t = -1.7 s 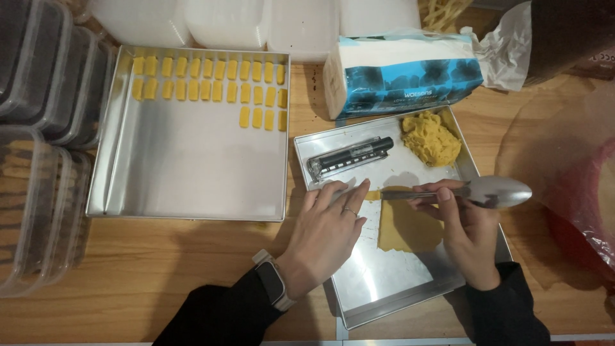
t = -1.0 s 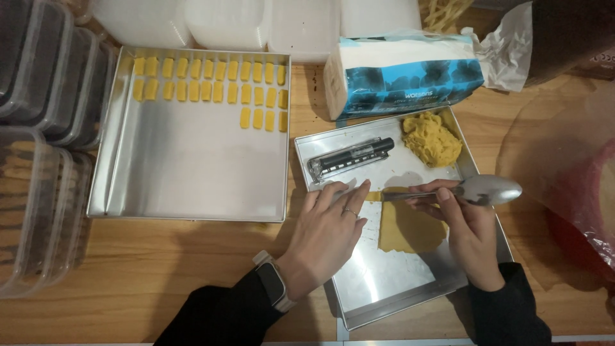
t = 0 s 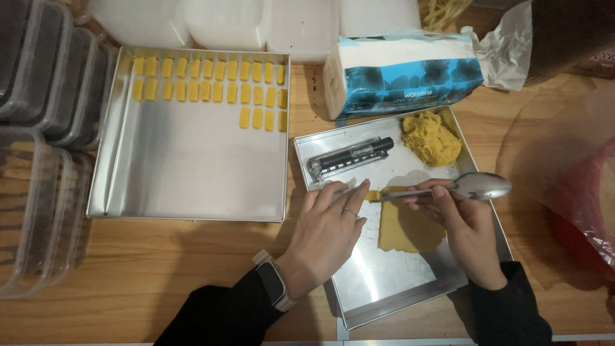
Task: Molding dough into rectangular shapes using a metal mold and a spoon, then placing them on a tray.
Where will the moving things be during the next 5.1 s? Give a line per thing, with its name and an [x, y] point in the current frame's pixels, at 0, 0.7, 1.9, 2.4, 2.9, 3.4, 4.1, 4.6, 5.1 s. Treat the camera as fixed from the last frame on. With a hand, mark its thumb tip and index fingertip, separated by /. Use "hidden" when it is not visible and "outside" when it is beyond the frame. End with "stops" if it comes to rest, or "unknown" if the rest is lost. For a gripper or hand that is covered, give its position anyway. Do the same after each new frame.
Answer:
metal spoon: [446, 191] [446, 190] [439, 187] [430, 190] [433, 188] [432, 188] [430, 188] [426, 192] [432, 193]
small rectangular yellow dough piece: [372, 195] [371, 195] [371, 194] [369, 198] [370, 196] [369, 197] [367, 201] [363, 207] [368, 207]
right hand: [438, 185]/[417, 187] [439, 184]/[418, 188] [441, 184]/[422, 171] [429, 192]/[413, 180] [440, 185]/[429, 201] [455, 176]/[414, 179] [441, 183]/[419, 169] [444, 187]/[420, 180] [456, 184]/[424, 185]

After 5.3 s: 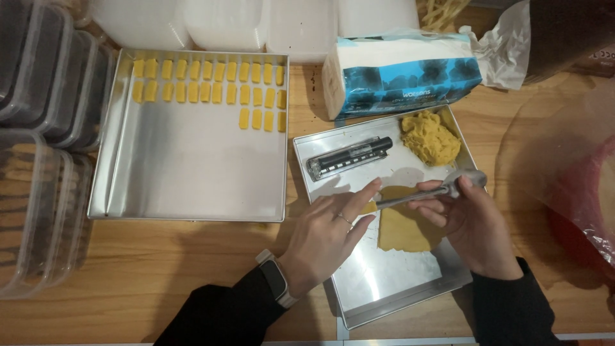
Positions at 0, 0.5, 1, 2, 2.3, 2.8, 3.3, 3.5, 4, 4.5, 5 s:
metal spoon: [430, 193] [430, 196] [431, 198] [432, 214] [437, 209] [448, 190] [437, 196] stops
small rectangular yellow dough piece: [368, 208] [368, 215] [369, 221] [388, 269] [388, 260] [384, 211] [370, 212] stops
left hand: [372, 217]/[378, 183] [374, 221]/[382, 186] [389, 237]/[383, 188] [388, 288]/[405, 261] [389, 281]/[405, 243] [378, 231]/[376, 200] [375, 223]/[376, 201] [375, 225]/[376, 203] stops
right hand: [460, 179]/[426, 186] [458, 181]/[419, 191] [461, 182]/[426, 191] [449, 185]/[421, 216] [456, 183]/[428, 210] [484, 176]/[459, 184] [471, 185]/[434, 188] [477, 180]/[443, 186] [478, 180]/[449, 186] [472, 183]/[445, 187] [478, 178]/[452, 185]

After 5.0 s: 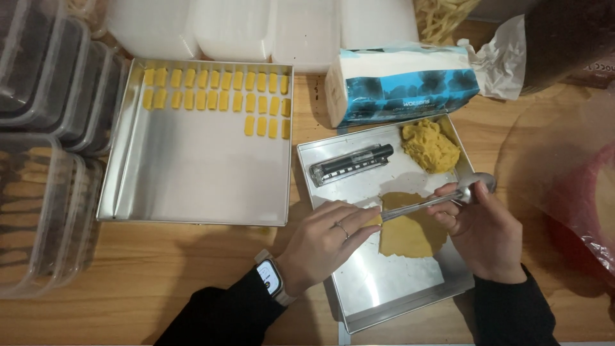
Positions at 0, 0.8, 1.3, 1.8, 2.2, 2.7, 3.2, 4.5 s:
left hand: [378, 231]/[380, 210] [380, 232]/[379, 212] [380, 233]/[379, 216] [384, 238]/[379, 218] [384, 238]/[383, 218] [387, 246]/[385, 215] [381, 234]/[380, 219] [383, 235]/[383, 216]
right hand: [478, 185]/[452, 191] [480, 182]/[459, 190] [472, 187]/[454, 200] [471, 187]/[457, 200] [468, 187]/[437, 196] [482, 180]/[459, 193] [481, 183]/[455, 191] [470, 179]/[449, 173]

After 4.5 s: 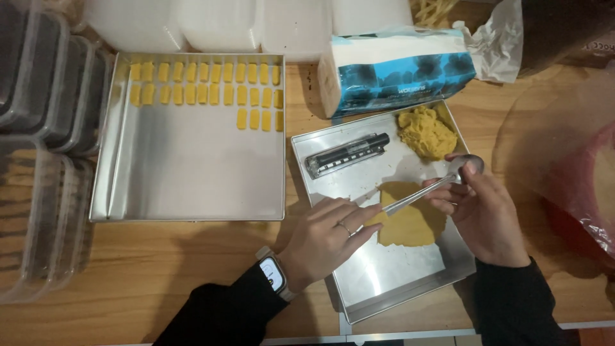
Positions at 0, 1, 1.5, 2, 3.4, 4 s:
metal spoon: [432, 187] [418, 195] [421, 184] [422, 181] [412, 188] [410, 189]
small rectangular yellow dough piece: [374, 219] [374, 228] [383, 218] [380, 222] [360, 212] [360, 210]
left hand: [380, 226]/[380, 207] [381, 240]/[384, 210] [386, 228]/[390, 199] [385, 233]/[392, 204] [373, 217]/[375, 194] [371, 215]/[372, 191]
right hand: [467, 166]/[446, 161] [451, 175]/[429, 173] [455, 161]/[449, 170] [449, 159]/[447, 166] [443, 175]/[442, 163] [449, 167]/[445, 164]

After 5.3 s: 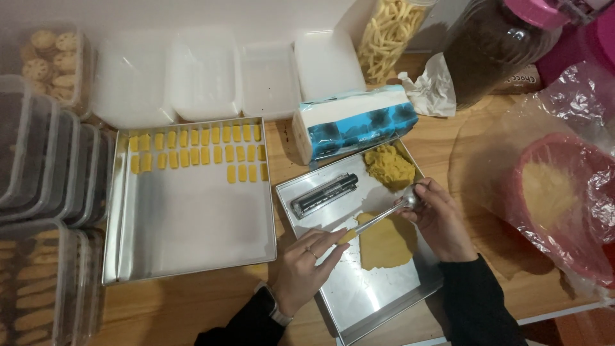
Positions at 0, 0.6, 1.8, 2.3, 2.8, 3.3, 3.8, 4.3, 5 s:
metal spoon: [388, 211] [381, 219] [380, 221] [380, 221] [379, 221] [380, 220] [380, 222] [385, 217] [391, 214]
small rectangular yellow dough piece: [346, 236] [339, 244] [336, 251] [335, 251] [333, 250] [334, 249] [335, 250] [341, 242] [349, 237]
left hand: [348, 247]/[345, 229] [348, 247]/[346, 232] [349, 250]/[347, 237] [351, 252]/[345, 240] [347, 250]/[340, 241] [348, 250]/[341, 240] [349, 253]/[341, 242] [353, 255]/[342, 231] [349, 251]/[344, 228]
right hand: [416, 189]/[418, 190] [410, 195]/[407, 192] [407, 198]/[403, 194] [407, 199]/[401, 194] [407, 199]/[403, 194] [407, 198]/[403, 194] [408, 197]/[404, 193] [414, 193]/[410, 190] [420, 187]/[414, 184]

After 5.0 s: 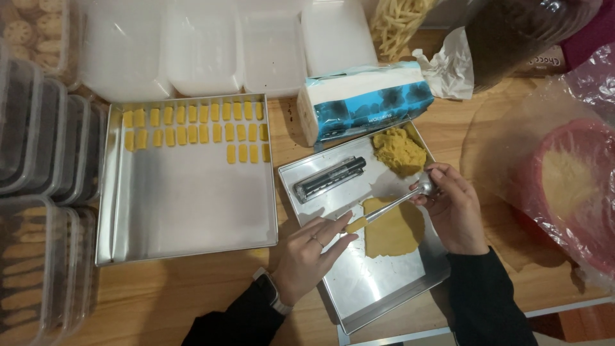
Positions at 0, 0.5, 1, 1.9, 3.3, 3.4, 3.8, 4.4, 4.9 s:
small rectangular yellow dough piece: [356, 225] [358, 230] [370, 249] [350, 245] [213, 157] [214, 156] [215, 154] stops
left hand: [355, 239]/[350, 215] [359, 246]/[358, 221] [365, 271]/[372, 233] [360, 252]/[361, 236] [217, 151]/[210, 148] [217, 151]/[211, 147] [213, 152]/[209, 147] stops
right hand: [433, 173]/[426, 170] [432, 173]/[423, 169] [424, 175]/[411, 171] [421, 181]/[404, 172] [442, 166]/[431, 161] stops

